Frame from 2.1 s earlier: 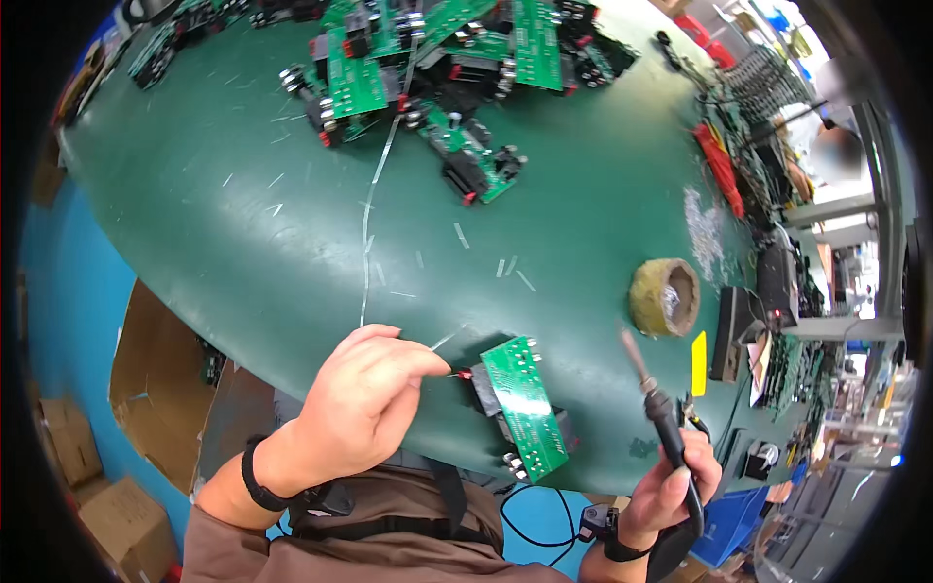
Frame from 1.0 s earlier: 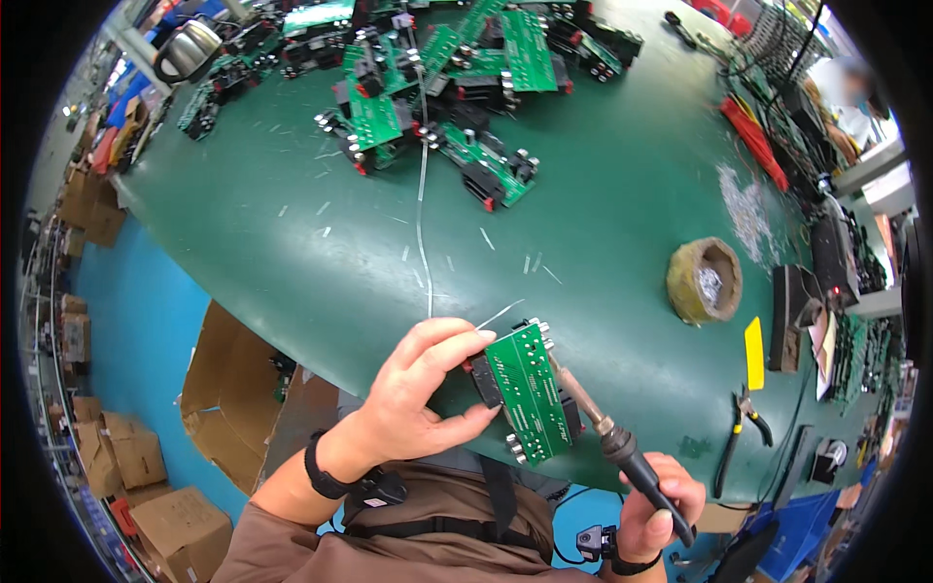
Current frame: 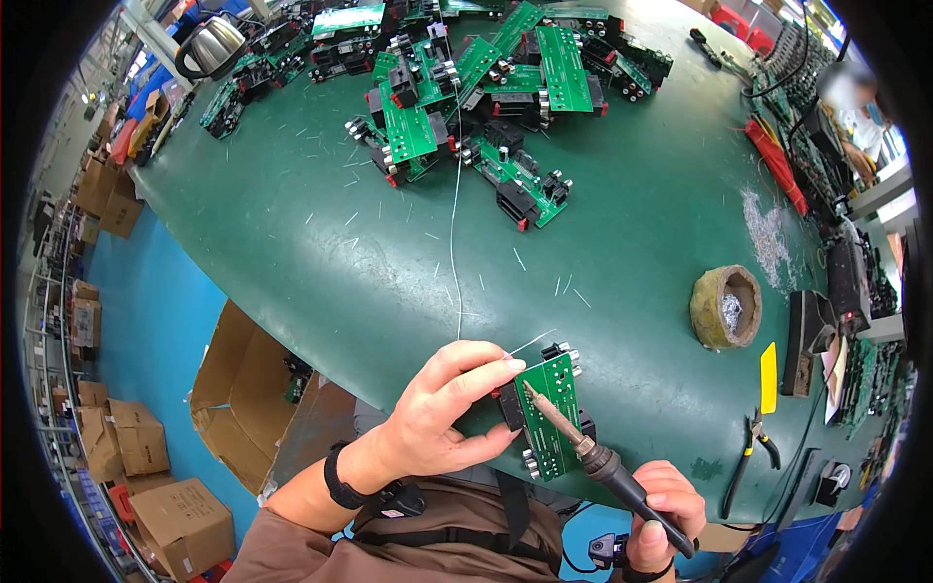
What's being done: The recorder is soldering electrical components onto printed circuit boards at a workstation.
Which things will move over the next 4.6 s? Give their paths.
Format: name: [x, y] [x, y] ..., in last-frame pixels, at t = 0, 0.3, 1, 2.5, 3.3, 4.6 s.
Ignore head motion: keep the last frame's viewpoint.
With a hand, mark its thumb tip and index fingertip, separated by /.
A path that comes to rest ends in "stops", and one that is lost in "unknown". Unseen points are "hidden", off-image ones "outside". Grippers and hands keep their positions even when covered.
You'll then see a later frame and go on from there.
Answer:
soldering iron: [601, 462] [602, 462] [663, 482] [628, 517] [650, 502] [612, 510]
solder wire: [459, 309] [460, 309] [415, 298] [466, 360] [441, 348] [405, 323]
green circuit board: [551, 417] [552, 417] [542, 397] [542, 397] [549, 385] [503, 328]
left hand: [506, 426]/[522, 363] [507, 424]/[525, 365] [432, 364]/[436, 345] [516, 457]/[531, 448] [525, 456]/[518, 430] [457, 458]/[420, 403]
right hand: [643, 535]/[656, 497] [642, 535]/[656, 498] [683, 545]/[697, 515] [658, 577]/[673, 548] [673, 570]/[683, 537] outside/[645, 550]

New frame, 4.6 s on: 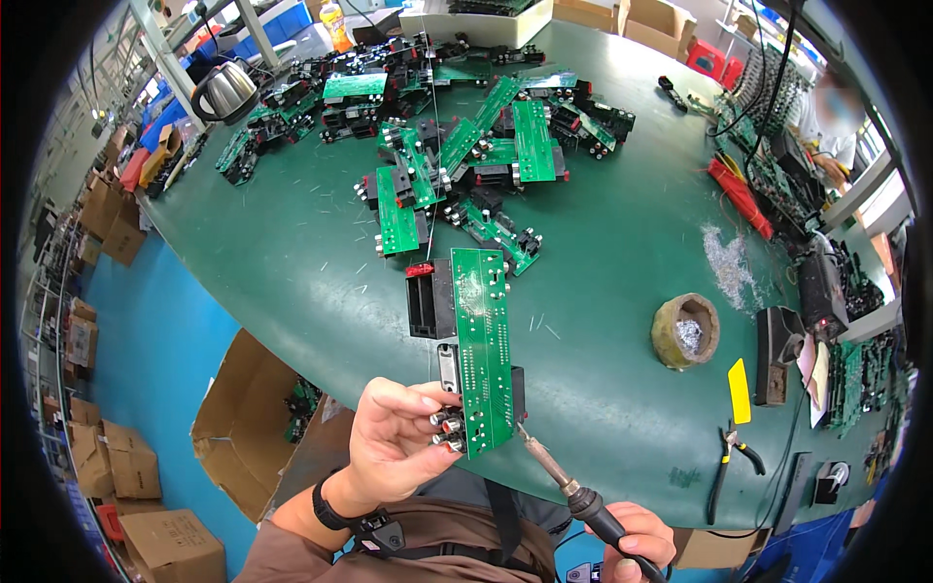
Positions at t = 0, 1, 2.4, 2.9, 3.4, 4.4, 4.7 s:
soldering iron: [586, 504] [587, 499] [595, 417] [592, 424] [615, 414] [614, 411] [604, 436]
solder wire: [433, 328] [433, 328] [433, 328] [433, 328] [433, 328] [391, 339] [370, 357]
green circuit board: [415, 162] [415, 162] [415, 162] [391, 176] [484, 397] [493, 420] [495, 415]
right hand: [621, 575]/[620, 539] [632, 556]/[627, 523] [607, 489]/[613, 462] [605, 493]/[609, 468] [611, 489]/[626, 459] [616, 497]/[633, 454] [623, 508]/[638, 472]

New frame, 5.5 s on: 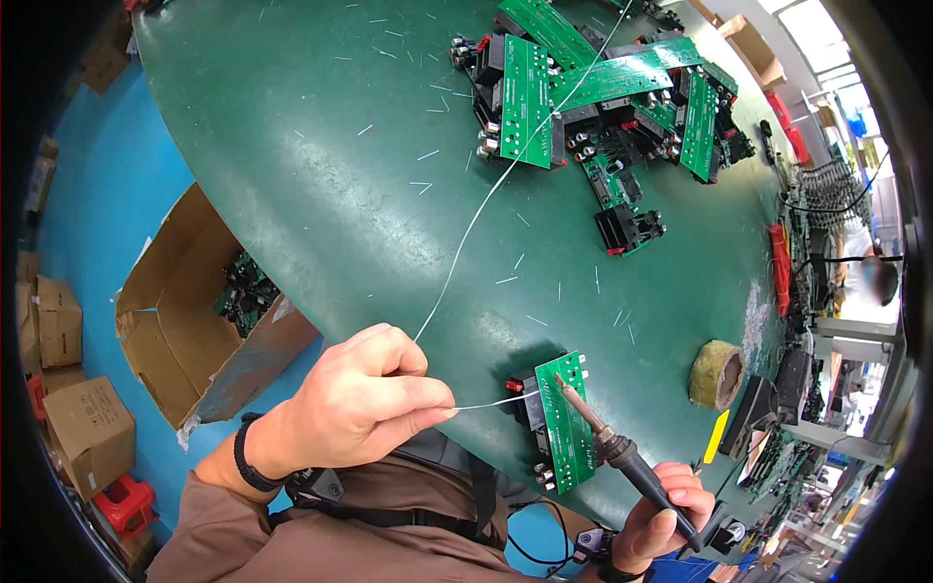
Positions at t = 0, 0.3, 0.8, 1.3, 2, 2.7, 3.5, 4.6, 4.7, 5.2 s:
soldering iron: [621, 453] [612, 452] [610, 452] [628, 458] [704, 455] [582, 530] [572, 526] [670, 496] [703, 468] [708, 446]
solder wire: [433, 312] [433, 307] [436, 307] [428, 279] [581, 237] stops
green circuit board: [566, 423] [566, 423] [566, 423] [566, 423] [580, 419] [638, 439] [635, 437] [631, 421] [615, 414] [587, 434]
left hand: [441, 415]/[446, 405] [440, 406]/[446, 396] [442, 405]/[447, 395] [432, 362]/[438, 337] [521, 420]/[560, 356] [555, 429]/[586, 423] [553, 432]/[581, 427] [558, 427]/[585, 391] [545, 418]/[567, 376] [534, 426]/[579, 365]
right hand: [663, 520]/[675, 494] [658, 516]/[672, 493] [655, 518]/[672, 495] [657, 529]/[675, 507] [677, 524]/[692, 503] outside/[607, 582] outside/[596, 582] [645, 562]/[665, 542] [667, 539]/[686, 517] [683, 511]/[696, 486]

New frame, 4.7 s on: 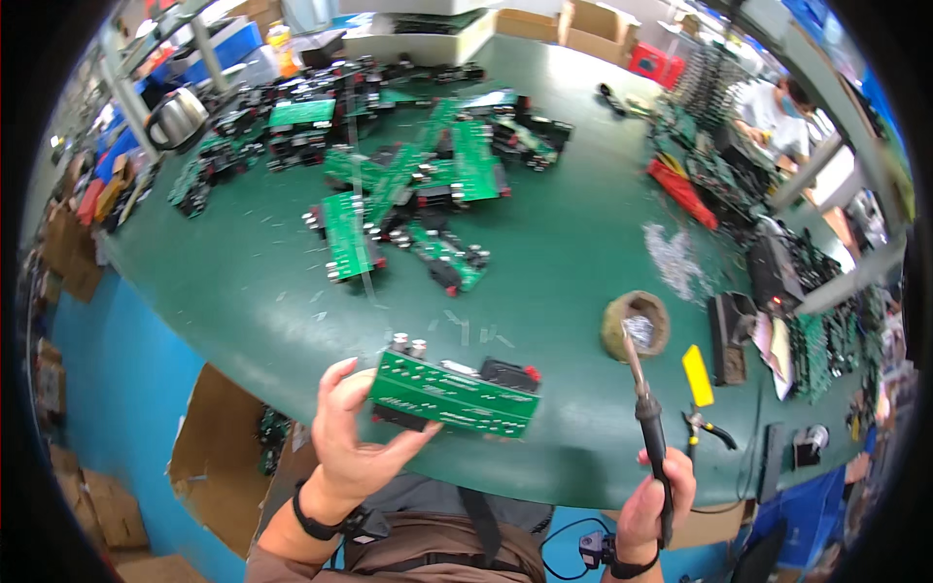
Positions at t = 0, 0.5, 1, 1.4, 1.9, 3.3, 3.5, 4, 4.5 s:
soldering iron: [649, 411] [660, 389] [622, 414] [598, 469] [574, 469] [565, 481] [571, 475] [601, 480] [595, 490]
solder wire: [369, 291] [369, 291] [369, 310] [380, 340] [383, 373] [379, 376] [380, 376] [396, 394] [406, 394]
green circuit board: [453, 396] [496, 430] stops
left hand: [427, 423]/[384, 379] [457, 440]/[452, 381] [454, 361]/[440, 351] [418, 407]/[420, 398] [431, 456]/[432, 446] [428, 454]/[425, 448] [426, 454]/[424, 448] [442, 477]/[440, 470] [448, 475]/[451, 469]
right hand: [649, 494]/[665, 464] [669, 460]/[679, 430] [641, 490]/[654, 456] [652, 523]/[652, 491] [651, 495]/[641, 477] [625, 525]/[630, 498] [633, 523]/[636, 494] [673, 511]/[660, 491] [668, 520]/[656, 499]

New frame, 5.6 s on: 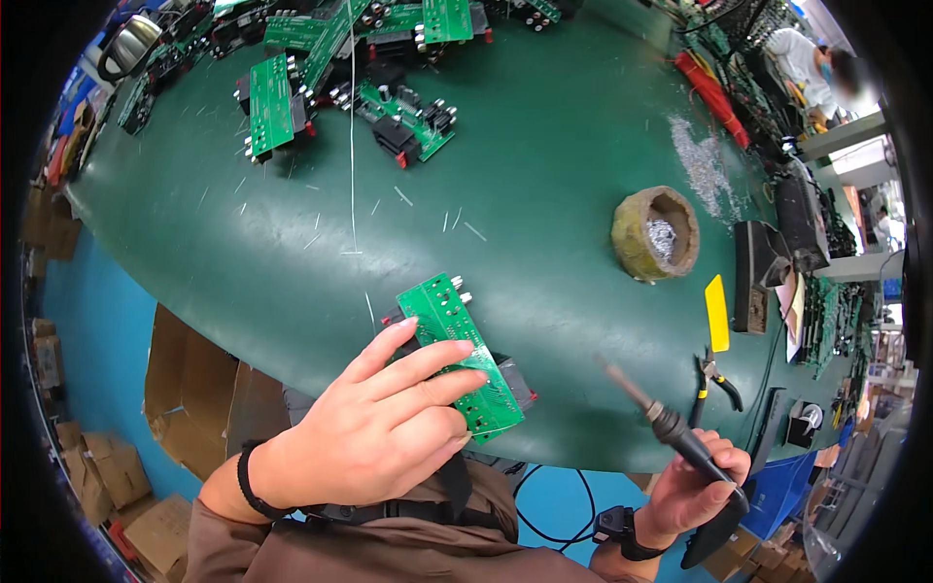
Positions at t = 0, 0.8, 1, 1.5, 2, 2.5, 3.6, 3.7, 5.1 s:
soldering iron: [669, 426] [610, 451] [609, 451] [608, 456] [606, 456] [601, 465] [652, 342] [646, 342] [546, 299]
solder wire: [367, 303] [367, 303] [367, 303] [367, 302] [366, 301] [365, 299] [266, 288] stops
green circuit board: [461, 357] [457, 358] [458, 359] [458, 360] [458, 359] [457, 359] [458, 360] [458, 360] [241, 330]
right hand: [727, 494]/[714, 456] [695, 480]/[675, 459] [693, 480]/[674, 460] [684, 489]/[671, 469] [682, 490]/[670, 471] [672, 515]/[667, 487] [641, 453]/[669, 410] [632, 452]/[661, 409] [540, 416]/[568, 372]

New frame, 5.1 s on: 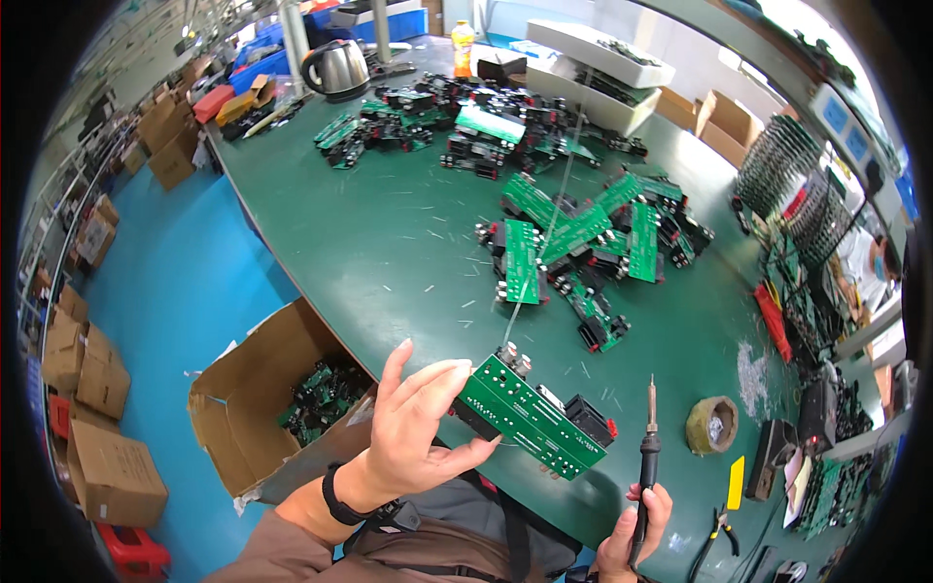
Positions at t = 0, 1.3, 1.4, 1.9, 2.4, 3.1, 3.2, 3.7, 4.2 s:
soldering iron: [649, 449] [633, 443] [640, 441] [623, 439] [636, 435] [638, 442] [647, 444] [647, 444] [639, 439]
solder wire: [513, 321] [513, 321] [513, 321] [513, 321] [513, 321] [513, 321] [513, 321] [583, 382] [551, 356]
green circuit board: [522, 262] [522, 262] [522, 262] [505, 241] [520, 304] [547, 437] [555, 444] stops
left hand: [486, 431]/[466, 368] [296, 340]/[274, 302] [412, 323]/[406, 275] [466, 263]/[499, 231] unknown
right hand: [624, 517]/[648, 493] [626, 505]/[639, 485] [626, 504]/[640, 486] [593, 491]/[618, 472] [602, 493]/[628, 473] [603, 503]/[622, 490] [607, 504]/[621, 495] [614, 503]/[623, 493] [556, 516]/[608, 490]

